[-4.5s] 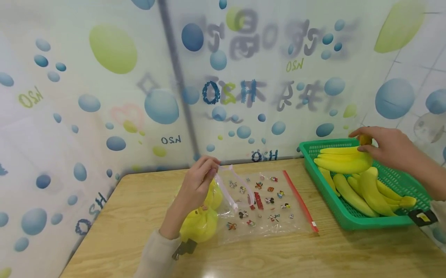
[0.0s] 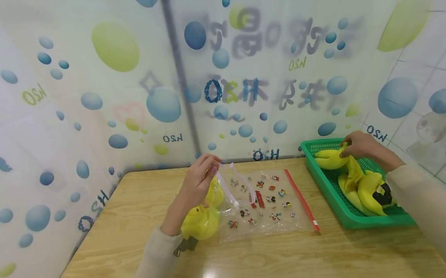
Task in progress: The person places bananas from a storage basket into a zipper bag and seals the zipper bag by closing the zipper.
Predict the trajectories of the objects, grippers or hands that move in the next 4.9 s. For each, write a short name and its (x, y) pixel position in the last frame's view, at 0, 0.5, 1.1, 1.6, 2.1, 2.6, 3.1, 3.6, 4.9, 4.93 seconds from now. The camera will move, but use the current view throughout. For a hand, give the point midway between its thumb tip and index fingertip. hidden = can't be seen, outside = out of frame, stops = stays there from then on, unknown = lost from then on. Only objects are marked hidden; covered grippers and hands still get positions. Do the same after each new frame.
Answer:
single yellow banana: (333, 161) (337, 143) (283, 154) (246, 178) (223, 184) (214, 192) (211, 195) (212, 194) hidden hidden
right hand: (339, 149) (342, 129) (291, 141) (254, 167) (223, 181) (213, 187) (211, 188) (212, 189) (231, 187) (231, 190)

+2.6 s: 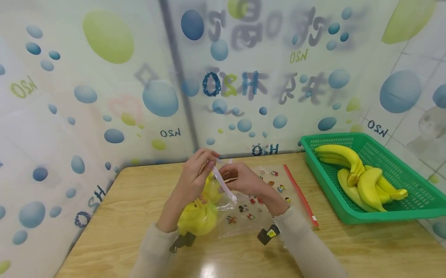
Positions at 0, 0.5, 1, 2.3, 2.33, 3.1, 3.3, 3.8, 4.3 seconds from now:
clear bag with pink zipper: (205, 201) (205, 201) (206, 201) (202, 201) (202, 201) (203, 196) (207, 194) (229, 197) (233, 201)
left hand: (211, 164) (211, 164) (213, 165) (206, 163) (206, 163) (180, 151) (182, 151) (218, 170) (247, 157)
right hand: (212, 184) (209, 184) (211, 185) (229, 184) (230, 187) (221, 170) (224, 156) (248, 153) (256, 155)

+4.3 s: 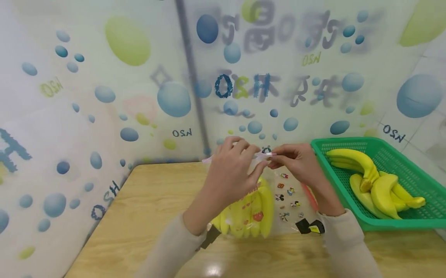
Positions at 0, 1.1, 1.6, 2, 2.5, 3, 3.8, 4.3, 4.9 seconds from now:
clear bag with pink zipper: (242, 201) (243, 201) (244, 201) (247, 202) (246, 201) (247, 202) (250, 201) stops
left hand: (258, 157) (259, 161) (260, 164) (252, 165) (249, 166) (246, 167) (236, 165) (237, 165) (220, 163)
right hand: (267, 157) (274, 157) (264, 160) (270, 162) (261, 162) (256, 164) (262, 165) (243, 164) (249, 164)

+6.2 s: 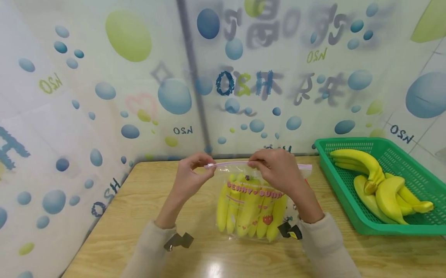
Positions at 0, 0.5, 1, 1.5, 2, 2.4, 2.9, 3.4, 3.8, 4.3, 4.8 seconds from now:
clear bag with pink zipper: (252, 201) (251, 201) (251, 201) (251, 201) (247, 198) (219, 186) (187, 171) (184, 177) (182, 176) stops
left hand: (211, 166) (228, 192) (229, 192) (229, 192) (225, 189) (199, 178) (164, 171) (158, 173) stops
right hand: (245, 164) (245, 166) (291, 181) (270, 209) (263, 199) (234, 185) (206, 175) (200, 184) (196, 187) stops

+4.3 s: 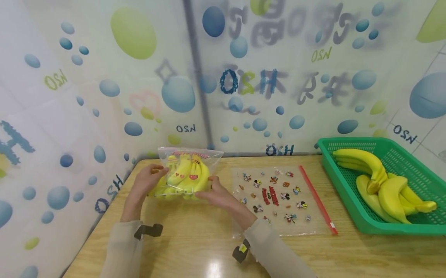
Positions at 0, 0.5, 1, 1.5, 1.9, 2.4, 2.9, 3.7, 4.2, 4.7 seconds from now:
clear cartoon-print bag with red zipper: (279, 201) (279, 201) (279, 201) (279, 201) (279, 201) (281, 200) (271, 198) (265, 191) (265, 191) (263, 194)
left hand: (161, 169) (162, 167) (179, 158) (226, 163) (282, 179) (313, 192) (302, 192) (288, 178) (284, 178) (279, 179)
right hand: (199, 185) (200, 185) (226, 163) (289, 146) (330, 147) (339, 149) (338, 150) (322, 153) (288, 173) (275, 184)

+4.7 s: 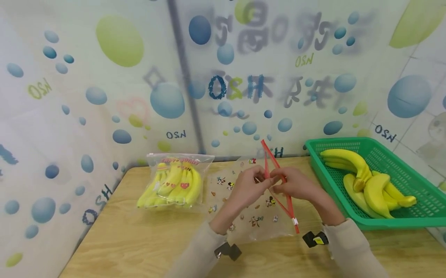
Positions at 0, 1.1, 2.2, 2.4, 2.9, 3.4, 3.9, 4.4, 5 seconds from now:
clear cartoon-print bag with red zipper: (254, 196) (260, 189) (259, 185) (260, 187) (263, 184) (255, 188) (244, 199) (247, 202) (248, 194)
left hand: (268, 181) (249, 173) (237, 166) (242, 158) (241, 180) (234, 178) (226, 177) (232, 186) (236, 180)
right hand: (265, 186) (268, 184) (273, 191) (267, 183) (271, 171) (278, 178) (269, 187) (263, 186) (275, 169)

